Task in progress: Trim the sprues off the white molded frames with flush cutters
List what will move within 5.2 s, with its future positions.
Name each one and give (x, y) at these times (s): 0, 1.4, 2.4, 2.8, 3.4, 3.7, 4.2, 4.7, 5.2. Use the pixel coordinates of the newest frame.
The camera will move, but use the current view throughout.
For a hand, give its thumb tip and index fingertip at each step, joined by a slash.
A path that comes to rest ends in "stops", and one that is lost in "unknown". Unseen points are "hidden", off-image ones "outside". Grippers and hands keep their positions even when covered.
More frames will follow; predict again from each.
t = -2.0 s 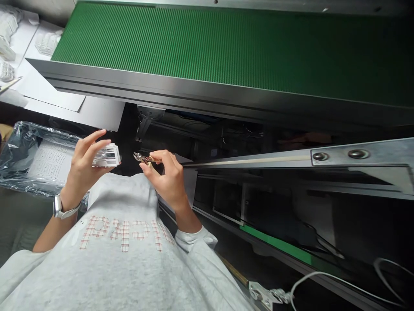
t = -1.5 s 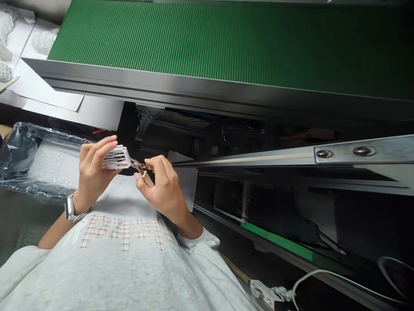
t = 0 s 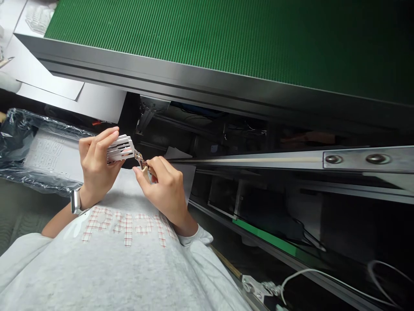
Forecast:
flush cutters with tan handles: (144, 166) (141, 165) (153, 159) (157, 152) (165, 146) (169, 151) (191, 137) (167, 167) (160, 169)
stack of white molded frames: (120, 149) (117, 153) (117, 152) (127, 159) (128, 153) (131, 151) (134, 158) (136, 160) (134, 154)
left hand: (126, 149)/(122, 133) (128, 152)/(116, 137) (139, 161)/(118, 134) (141, 179)/(136, 149) (138, 170)/(142, 145) (138, 167)/(146, 142) (143, 179)/(149, 147) (151, 179)/(149, 143) (146, 167)/(138, 135)
right hand: (136, 166)/(145, 175) (136, 166)/(142, 173) (141, 162)/(149, 161) (136, 147)/(150, 142) (139, 147)/(156, 138) (145, 148)/(158, 146) (183, 136)/(184, 136) (157, 169)/(159, 157) (154, 167)/(154, 160)

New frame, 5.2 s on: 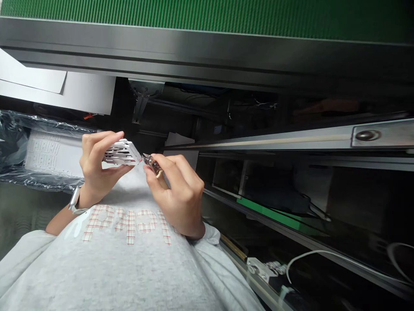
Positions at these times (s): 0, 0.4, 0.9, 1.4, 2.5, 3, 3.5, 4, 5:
flush cutters with tan handles: (154, 167) (148, 166) (143, 158) (142, 157) (142, 157) (141, 160) (138, 159) (137, 157) (150, 144)
stack of white molded frames: (122, 154) (117, 152) (116, 150) (115, 149) (114, 149) (113, 148) (110, 147) (110, 145) (114, 152)
left hand: (139, 165)/(122, 132) (133, 162)/(112, 134) (131, 158)/(111, 131) (129, 152)/(110, 130) (129, 152)/(110, 129) (126, 150)/(108, 129) (124, 149)/(107, 129) (124, 149)/(107, 127) (123, 174)/(127, 140)
right hand: (147, 165)/(147, 158) (135, 166)/(139, 149) (136, 161)/(137, 143) (136, 158)/(136, 144) (138, 158)/(138, 146) (136, 160)/(136, 149) (134, 159)/(134, 148) (133, 158)/(133, 147) (126, 143)/(137, 135)

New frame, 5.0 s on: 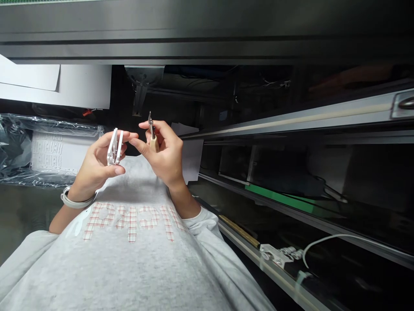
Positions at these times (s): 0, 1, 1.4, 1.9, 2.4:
flush cutters with tan handles: (152, 136) (133, 148) (132, 149) (147, 164) (145, 167)
stack of white molded frames: (115, 148) (117, 147) (113, 143) (51, 90) (60, 96)
left hand: (126, 169)/(128, 133) (120, 161)/(124, 138) (116, 150)/(115, 138) (56, 93)/(48, 91) (51, 125)/(36, 124)
right hand: (126, 136)/(138, 128) (107, 153)/(111, 138) (113, 149)/(117, 137) (135, 153)/(140, 158) (134, 156)/(142, 165)

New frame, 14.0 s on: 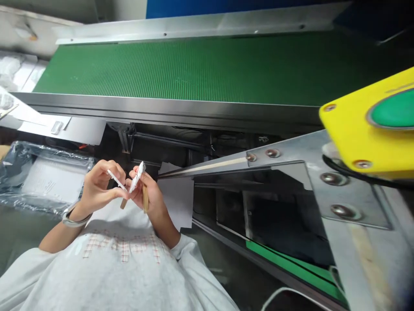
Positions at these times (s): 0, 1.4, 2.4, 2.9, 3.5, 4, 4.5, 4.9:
flush cutters with tan handles: (144, 195) (130, 205) (155, 193) (159, 188) (163, 189) (167, 187) (160, 179) (137, 198)
stack of white molded frames: (131, 179) (123, 189) (125, 190) (127, 185) (133, 189) (132, 190) (127, 187) (120, 188)
left hand: (132, 195)/(118, 180) (129, 205)/(133, 170) (136, 197)/(135, 170) (139, 191)/(134, 171) (144, 195)/(139, 174) (145, 197)/(139, 174) (139, 196)/(133, 174) (130, 195)/(127, 174)
right hand: (132, 167)/(136, 172) (117, 187)/(118, 188) (137, 186)/(134, 189) (146, 185)/(142, 187) (148, 186)/(145, 190) (149, 191)/(146, 186) (145, 183)/(145, 187) (130, 198)/(133, 193)

